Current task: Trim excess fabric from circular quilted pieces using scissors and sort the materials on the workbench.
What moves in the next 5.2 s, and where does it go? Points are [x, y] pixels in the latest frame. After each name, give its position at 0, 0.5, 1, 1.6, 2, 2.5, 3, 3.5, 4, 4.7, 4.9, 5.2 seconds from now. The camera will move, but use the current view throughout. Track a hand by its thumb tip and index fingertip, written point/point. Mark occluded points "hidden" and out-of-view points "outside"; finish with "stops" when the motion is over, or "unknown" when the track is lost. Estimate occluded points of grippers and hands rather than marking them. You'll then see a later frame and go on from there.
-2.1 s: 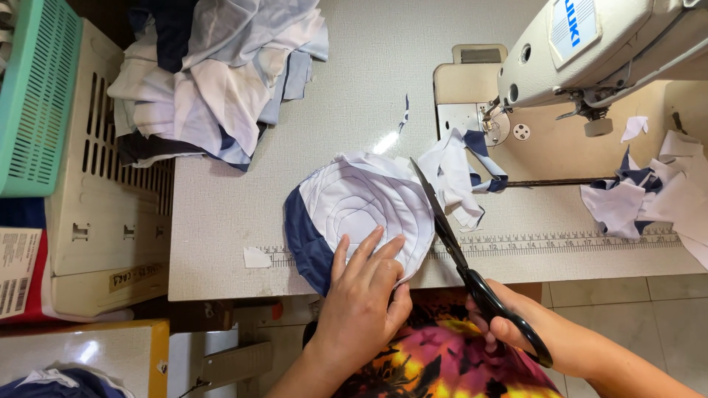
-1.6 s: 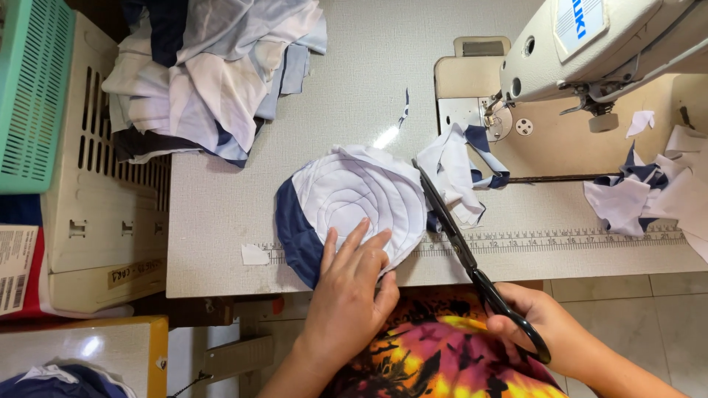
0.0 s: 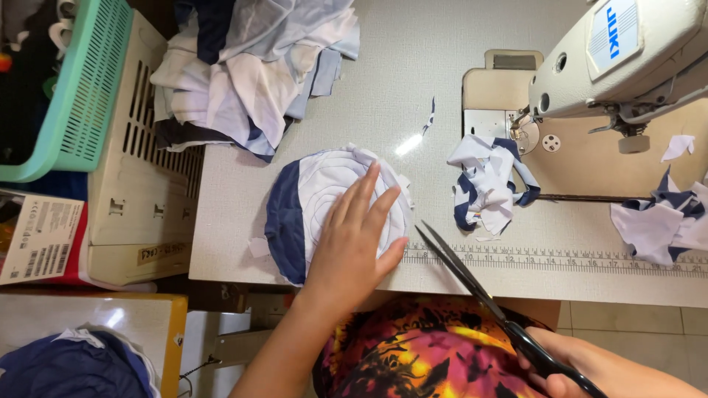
black tailor scissors: [493, 310] [454, 288] [438, 272] [450, 277] [448, 271] [449, 271] [446, 271] [470, 274] [460, 271] [466, 276] [467, 273] [466, 268]
round white and navy quilted piece: [337, 216] [336, 220] [336, 227] [339, 227] [351, 233] [354, 235] [355, 236] [353, 235] [354, 235] [355, 238] stops
left hand: [404, 241]/[396, 190] [397, 258]/[384, 249] [394, 261]/[383, 267] [394, 264]/[385, 269] [403, 286]/[392, 286] [405, 291]/[392, 290] [403, 292]/[393, 292] [400, 292]/[390, 292] [389, 305]/[379, 304] [385, 311]/[377, 310] [382, 314]/[375, 310] [380, 314]/[372, 313]
right hand: [540, 376]/[484, 344] [488, 352]/[477, 349] [467, 336]/[466, 339] [481, 346]/[481, 342] [483, 338]/[476, 341] [481, 335]/[472, 340] [472, 332]/[475, 340] [509, 342]/[495, 346] [484, 335]/[489, 334] [496, 343]/[502, 343] [492, 339]/[502, 342] [483, 327]/[505, 334]

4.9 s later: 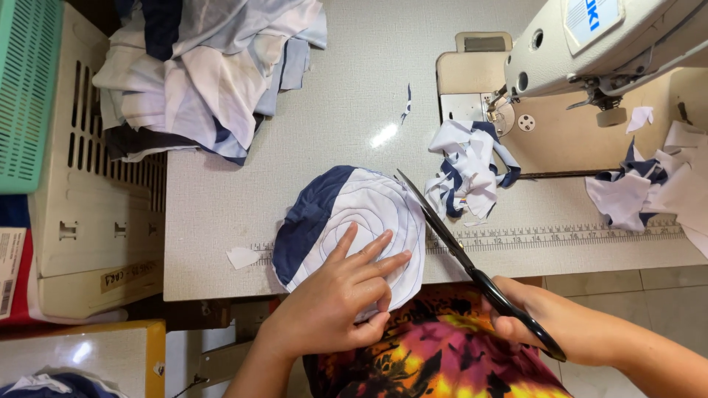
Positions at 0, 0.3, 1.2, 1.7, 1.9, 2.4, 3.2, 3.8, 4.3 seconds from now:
black tailor scissors: [462, 259] [458, 253] [496, 257] [496, 209] [485, 197] [501, 292] [510, 298] [462, 267] [449, 261]
round white and navy quilted piece: [348, 235] [351, 235] [336, 236] [338, 239] [340, 242] [338, 240] [340, 246] [347, 252] [346, 252]
left hand: [384, 312]/[377, 309] [382, 312]/[374, 312] [360, 305]/[354, 306] [402, 283]/[396, 214] [410, 330]/[408, 239] [388, 296]/[394, 230] [397, 295]/[394, 231] [395, 320]/[420, 259] [397, 321]/[419, 259]
right hand: [495, 322]/[502, 322] [483, 310]/[504, 315] [558, 327]/[524, 323] [522, 290]/[545, 263] [508, 274]/[532, 233] [543, 356]/[500, 316] [555, 348]/[488, 315] [497, 321]/[482, 332] [474, 320]/[476, 322]

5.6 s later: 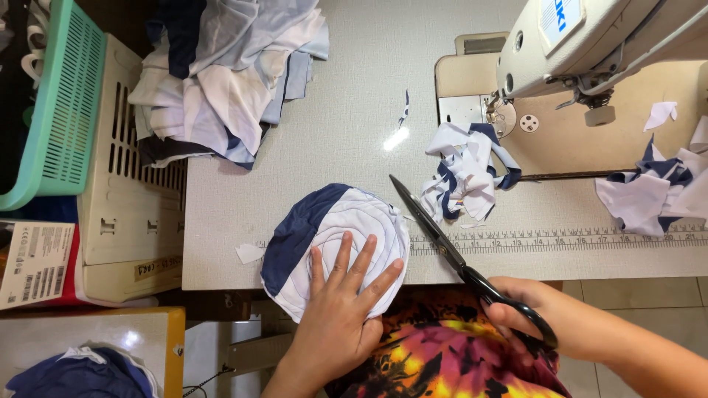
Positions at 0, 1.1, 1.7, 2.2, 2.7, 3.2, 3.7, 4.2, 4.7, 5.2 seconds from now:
black tailor scissors: [450, 254] [469, 223] [471, 230] stops
round white and navy quilted piece: [335, 252] [287, 219] [305, 236] [315, 256] [372, 203] [380, 199] [353, 203] [311, 191] [310, 191] [141, 279]
left hand: [377, 321]/[402, 263] [369, 258]/[343, 196] [337, 277]/[357, 235] [259, 263]/[271, 204] [351, 224]/[331, 211] [360, 223]/[345, 208] [326, 242]/[332, 223] [371, 192]/[337, 131] [267, 174]/[224, 169] [49, 301]/[29, 289]
right hand: [488, 311]/[506, 323] [533, 245]/[519, 208] [473, 287]/[450, 265] [460, 268]/[433, 188] [396, 205]/[403, 191] [392, 206]/[403, 172] [401, 161]/[391, 96] [440, 253]/[420, 233] [459, 288]/[437, 273] [450, 323]/[422, 314]

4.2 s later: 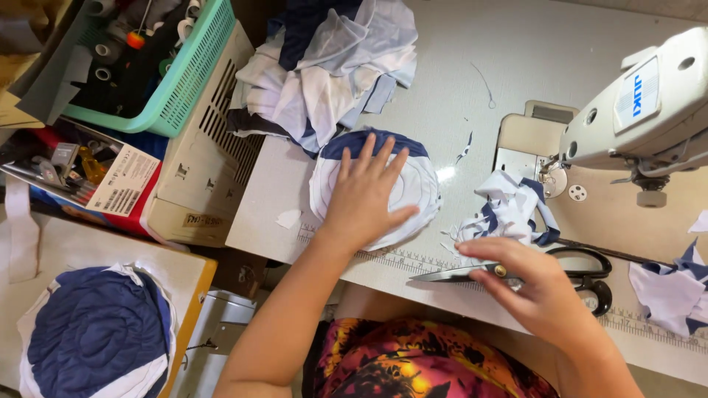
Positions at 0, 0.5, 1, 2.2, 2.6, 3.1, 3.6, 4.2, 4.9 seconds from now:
black tailor scissors: [500, 271] [500, 271] [500, 271] [500, 271] [502, 270] [459, 284] [387, 256] [406, 174] [378, 129]
round white and navy quilted piece: [375, 189] [373, 192] [186, 245] outside [164, 331] stops
bunch of white and navy fabric trimmings: [507, 212] [507, 212] [507, 212] [507, 212] [507, 212] [507, 212] [501, 212] outside outside
left hand: [419, 209]/[405, 149] [335, 167]/[301, 151] [139, 211]/[117, 199] [140, 305]/[106, 273] [391, 277]/[397, 256] [475, 290]/[493, 269] [403, 270]/[415, 253] [425, 186]/[440, 168] [408, 141]/[401, 112]
right hand: [473, 277]/[461, 253] [483, 314]/[466, 294] [461, 349]/[437, 332] [469, 361]/[443, 342] [547, 303]/[554, 267] [510, 320]/[515, 285] [433, 250]/[445, 197] [702, 283]/outside [411, 245]/[419, 189]

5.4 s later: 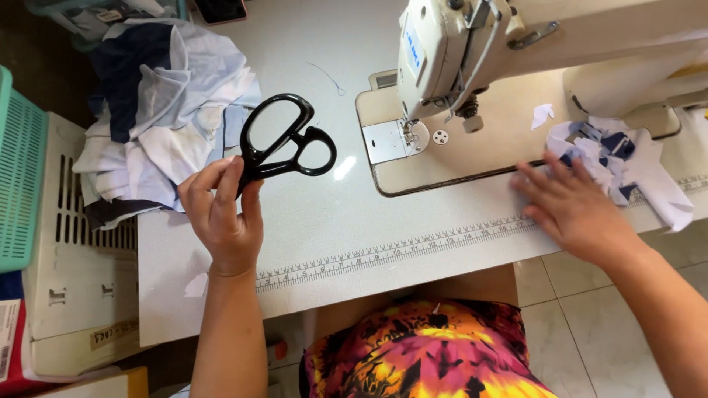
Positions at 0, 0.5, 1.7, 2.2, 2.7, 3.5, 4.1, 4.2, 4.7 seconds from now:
black tailor scissors: [230, 179] [244, 179] [299, 197] [302, 183] [299, 185] [299, 185] [299, 185] [299, 185] [335, 219]
long navy fabric piece with pale blue edge: [127, 72] [127, 72] [127, 72] [127, 72] [127, 72] [127, 72] [198, 80] [239, 124] [271, 161]
left hand: [255, 179]/[238, 160] [266, 178]/[252, 160] [318, 196]/[322, 174] [305, 189]/[321, 161] [356, 290]/[296, 253] [238, 151]/[205, 112] [185, 144]/[186, 116] [226, 201]/[232, 170] [202, 253]/[200, 235]
right hand: [527, 212]/[513, 179] [477, 266]/[456, 224] [489, 255]/[473, 220] [522, 208]/[519, 190] [498, 210]/[486, 199] [553, 224]/[561, 178] [430, 249]/[406, 234] [380, 232]/[360, 214] [371, 230]/[334, 197]

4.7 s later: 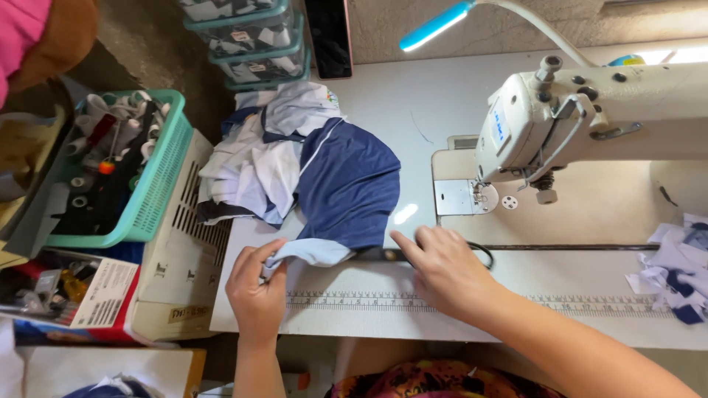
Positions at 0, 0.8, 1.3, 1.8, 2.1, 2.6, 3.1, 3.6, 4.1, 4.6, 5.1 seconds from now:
black tailor scissors: [392, 254] [589, 192] [577, 182] [585, 189] [584, 190] [589, 175] stops
long navy fabric piece with pale blue edge: [345, 193] [385, 240] stops
left hand: [280, 257]/[283, 241] [427, 365]/[436, 308] [353, 162]/[351, 144] [272, 80]/[278, 78] [295, 128]/[291, 127] [359, 39]/[309, 20] [345, 35]/[297, 21] [343, 105]/[335, 92] [303, 129]/[303, 121] [294, 139]/[297, 118] [286, 125]/[292, 115]
right hand: [423, 271]/[395, 234] [583, 198]/[588, 169] [573, 184]/[578, 166] [576, 183]/[567, 172] [570, 183]/[559, 170] [526, 218]/[531, 214] [538, 237]/[528, 227] [524, 220]/[525, 216] [524, 215]/[529, 207] [523, 211]/[523, 210] [524, 208]/[517, 203]

